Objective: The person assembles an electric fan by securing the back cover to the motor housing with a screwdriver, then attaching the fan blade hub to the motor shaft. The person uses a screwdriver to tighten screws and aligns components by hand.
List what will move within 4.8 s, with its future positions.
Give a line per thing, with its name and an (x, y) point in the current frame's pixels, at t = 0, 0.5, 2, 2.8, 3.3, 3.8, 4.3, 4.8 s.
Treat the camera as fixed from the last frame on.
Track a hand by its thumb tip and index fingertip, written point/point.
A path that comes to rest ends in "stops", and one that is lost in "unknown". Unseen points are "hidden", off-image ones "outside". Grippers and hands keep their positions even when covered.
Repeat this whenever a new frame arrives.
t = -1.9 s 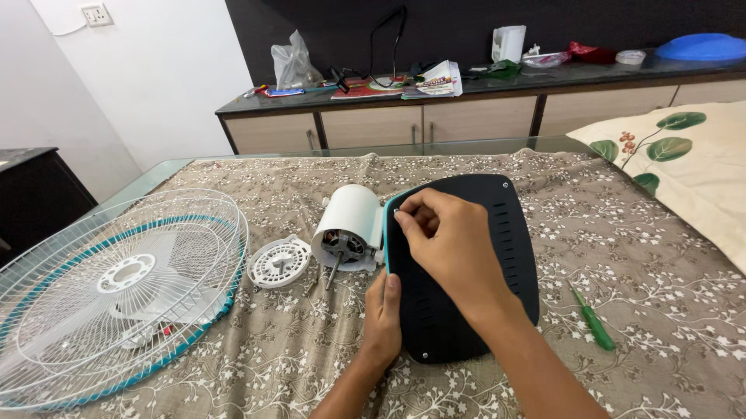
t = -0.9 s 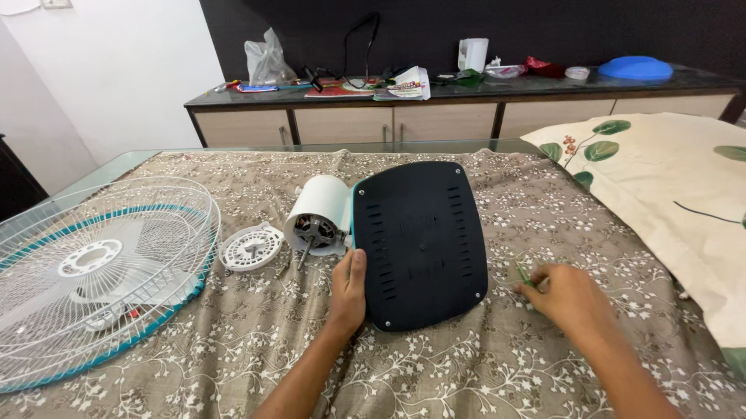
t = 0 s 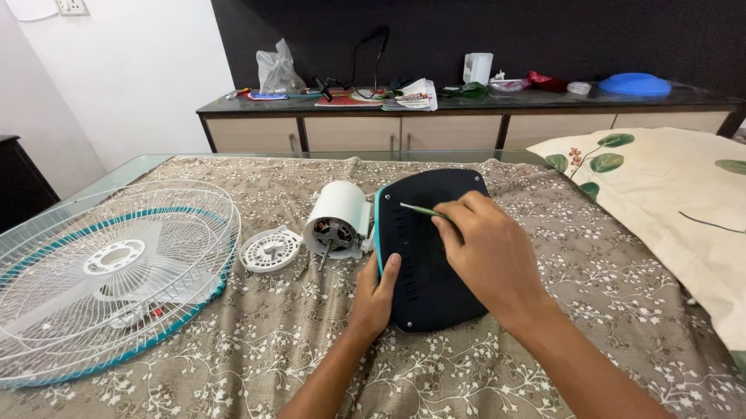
green screwdriver: (431, 213) (406, 205) (398, 198) (410, 194) (412, 195) (415, 196) (409, 195) (403, 194)
left hand: (395, 255)/(401, 248) (396, 256)/(400, 249) (398, 255)/(390, 230) (411, 261)/(394, 233) (425, 269)/(400, 238) (425, 269)/(400, 237) (425, 267)/(395, 231) (424, 267)/(397, 230)
right hand: (436, 221)/(440, 214) (417, 209)/(422, 203) (427, 207)/(417, 186) (414, 204)/(426, 180) (397, 199)/(418, 194) (418, 200)/(432, 183) (399, 191)/(427, 198) (427, 193)/(421, 185)

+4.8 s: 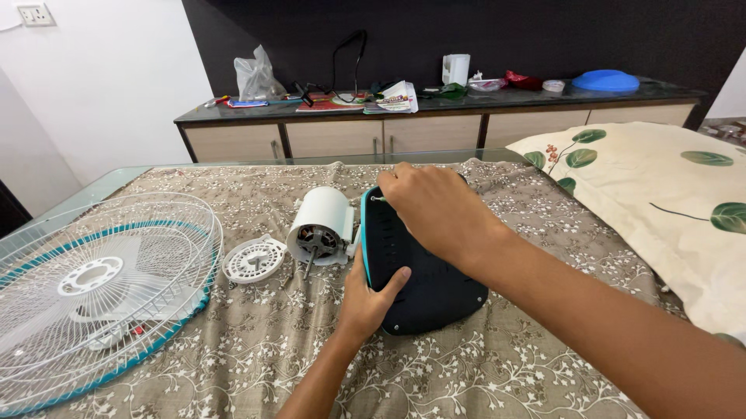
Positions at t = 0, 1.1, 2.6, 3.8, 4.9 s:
green screwdriver: (382, 199) hidden (404, 204) hidden (523, 256)
left hand: (409, 270)/(381, 234) (410, 271)/(380, 235) (412, 275)/(380, 237) (412, 274)/(380, 235) (400, 265)/(391, 250)
right hand: (407, 196)/(401, 188) (394, 198)/(402, 198) (401, 202)/(406, 194) (391, 207)/(414, 221) (465, 272)/(468, 261)

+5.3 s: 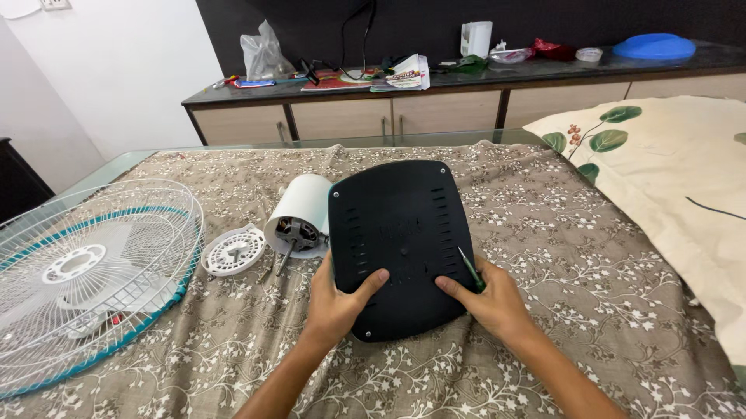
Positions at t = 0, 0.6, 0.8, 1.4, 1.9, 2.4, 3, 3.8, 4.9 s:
green screwdriver: (472, 271) (590, 268) (581, 297) stops
teal fan stand with black base plate: (400, 249) (400, 246) (401, 249) (452, 220) (465, 192) (488, 213) (477, 224) (502, 217) (516, 221)
white fan motor housing: (300, 216) (300, 216) (300, 216) (300, 216) (300, 216) (300, 216) (300, 216) (300, 219) (316, 229)
left hand: (385, 273)/(364, 245) (345, 259)/(362, 257) (350, 262)/(362, 255) (383, 274)/(417, 251) (340, 259)/(337, 251) (340, 258)/(328, 245) (350, 266)/(327, 240) (356, 270)/(328, 241) (312, 244)/(309, 236)
right hand: (438, 282)/(455, 260) (575, 263)/(579, 249) (540, 261)/(566, 245) (437, 302)/(465, 228) (490, 268)/(513, 205) (502, 250)/(540, 211) (471, 264)/(515, 229) (531, 245)/(576, 224) (524, 267)/(550, 246)

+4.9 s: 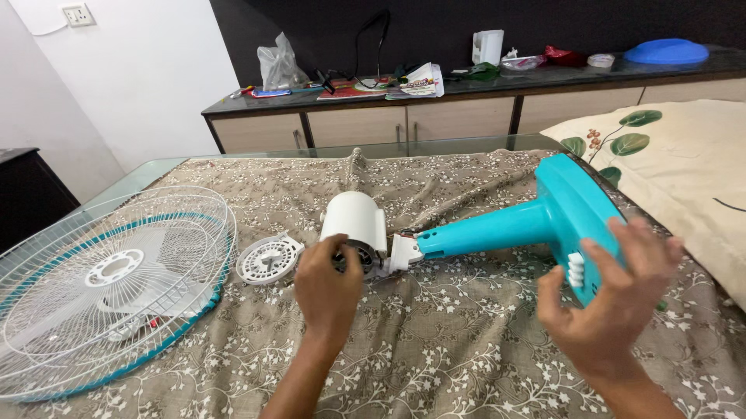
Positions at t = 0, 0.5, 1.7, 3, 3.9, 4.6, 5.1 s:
teal fan stand with black base plate: (555, 227) (555, 227) (555, 227) (577, 238) (582, 250) stops
white fan motor housing: (353, 233) (348, 232) (345, 230) (360, 252) (352, 261) (351, 260) (349, 255)
left hand: (346, 248)/(343, 240) (324, 233)/(320, 225) (294, 215)/(304, 222) (321, 285)/(318, 250) (306, 289)/(317, 246) (417, 289)/(430, 278) (406, 269)/(405, 261)
right hand: (562, 270)/(592, 249) (446, 320)/(448, 272) (466, 264)/(489, 254) (525, 230)/(518, 235) (528, 247)/(548, 244) (504, 267)/(499, 303) (451, 287)/(461, 302)

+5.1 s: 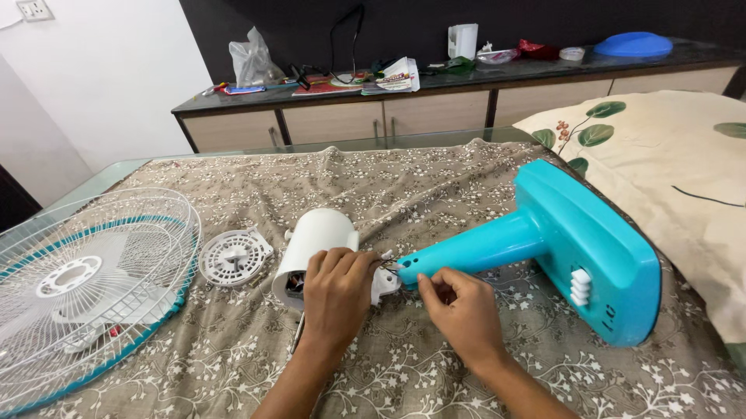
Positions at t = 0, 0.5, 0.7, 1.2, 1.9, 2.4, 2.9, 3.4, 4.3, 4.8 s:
left hand: (373, 264)/(371, 256) (367, 257)/(362, 254) (374, 260)/(368, 255) (383, 273)/(387, 266) (387, 275)/(385, 268) (387, 274)/(387, 269) (390, 277)/(389, 271) (385, 279)/(391, 273) (390, 277)/(392, 272) (384, 284)/(396, 278)
right hand: (419, 280)/(430, 294) (393, 278)/(401, 272) (387, 283)/(394, 274) (398, 282)/(397, 268) (400, 284)/(403, 267) (399, 281)/(400, 270) (398, 284)/(399, 270) (406, 277)/(402, 287) (405, 280)/(409, 274) (408, 283)/(409, 289)

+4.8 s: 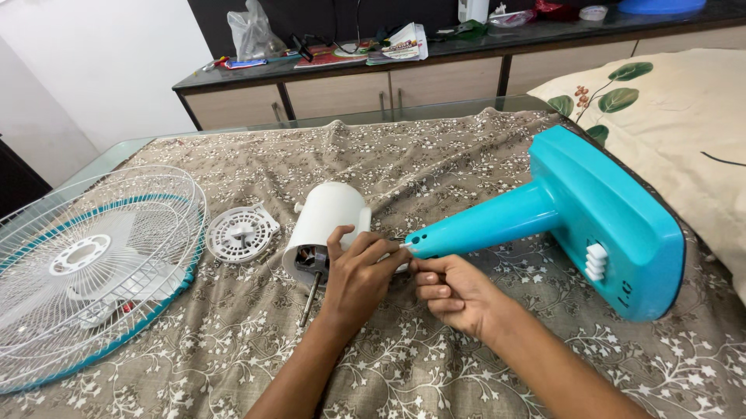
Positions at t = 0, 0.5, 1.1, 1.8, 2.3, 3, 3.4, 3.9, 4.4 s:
right hand: (418, 261)/(418, 267) (413, 261)/(415, 248) (416, 265)/(416, 276) (410, 261)/(414, 249) (419, 262)/(416, 271) (416, 263)/(416, 248) (418, 262)/(418, 267) (416, 259)/(416, 271) (412, 264)/(412, 252)

